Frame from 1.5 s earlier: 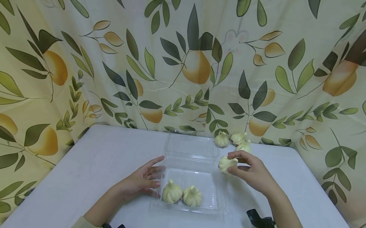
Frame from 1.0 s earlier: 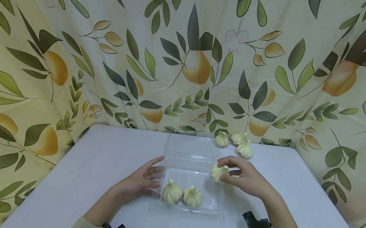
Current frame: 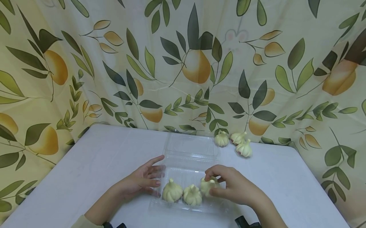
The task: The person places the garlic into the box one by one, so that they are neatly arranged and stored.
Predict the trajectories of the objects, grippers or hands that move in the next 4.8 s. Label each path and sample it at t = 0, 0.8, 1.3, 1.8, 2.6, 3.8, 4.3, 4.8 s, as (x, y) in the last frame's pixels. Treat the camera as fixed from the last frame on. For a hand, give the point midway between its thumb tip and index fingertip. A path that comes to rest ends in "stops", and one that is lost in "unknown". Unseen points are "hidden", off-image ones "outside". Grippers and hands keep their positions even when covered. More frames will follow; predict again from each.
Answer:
white garlic bulb: (209, 187) (208, 194) stops
right hand: (214, 186) (211, 193) (211, 193) (228, 165) (259, 137) (251, 144) (249, 147) (247, 146)

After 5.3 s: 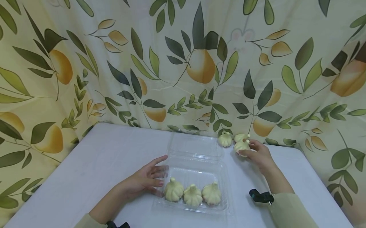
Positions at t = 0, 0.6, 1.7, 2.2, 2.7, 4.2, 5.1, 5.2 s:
white garlic bulb: (242, 148) (235, 145) (218, 145) (208, 147) (199, 149) (178, 173) (174, 174) (174, 174)
right hand: (247, 145) (240, 143) (223, 143) (213, 146) (204, 147) (184, 174) (180, 174) (180, 173)

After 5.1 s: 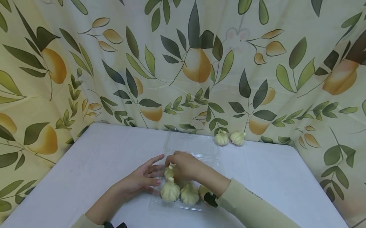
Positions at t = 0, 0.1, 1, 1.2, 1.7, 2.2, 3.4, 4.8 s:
right hand: (177, 173) (177, 172) (184, 160) (190, 153) (219, 140) (243, 131) (250, 133) (246, 135)

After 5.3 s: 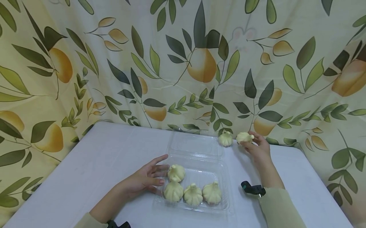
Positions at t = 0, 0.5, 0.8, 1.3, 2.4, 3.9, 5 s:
white garlic bulb: (244, 139) (240, 136) (236, 135) (229, 138) (212, 151) (198, 168) (194, 176)
right hand: (250, 136) (245, 134) (242, 133) (235, 137) (218, 151) (203, 166) (200, 176)

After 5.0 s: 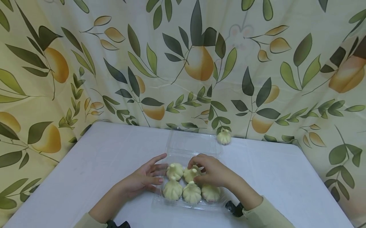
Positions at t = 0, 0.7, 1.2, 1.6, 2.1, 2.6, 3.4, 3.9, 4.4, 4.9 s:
white garlic bulb: (224, 137) (224, 137) (224, 137) (224, 137) (224, 137) (224, 137) (223, 139) (225, 140) (229, 140) (231, 143)
right hand: (199, 175) (202, 167) (212, 160) (222, 145) (235, 130) (235, 130) (230, 136) (235, 135) (239, 135) (242, 138)

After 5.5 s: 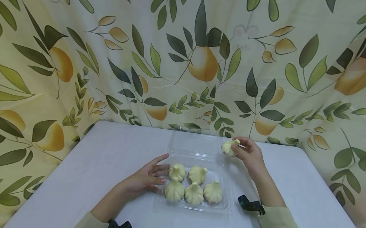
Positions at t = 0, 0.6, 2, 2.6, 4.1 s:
white garlic bulb: (230, 148) (220, 152) (216, 159) (215, 161) (215, 163)
right hand: (238, 142) (228, 147) (220, 154) (219, 156) (219, 159)

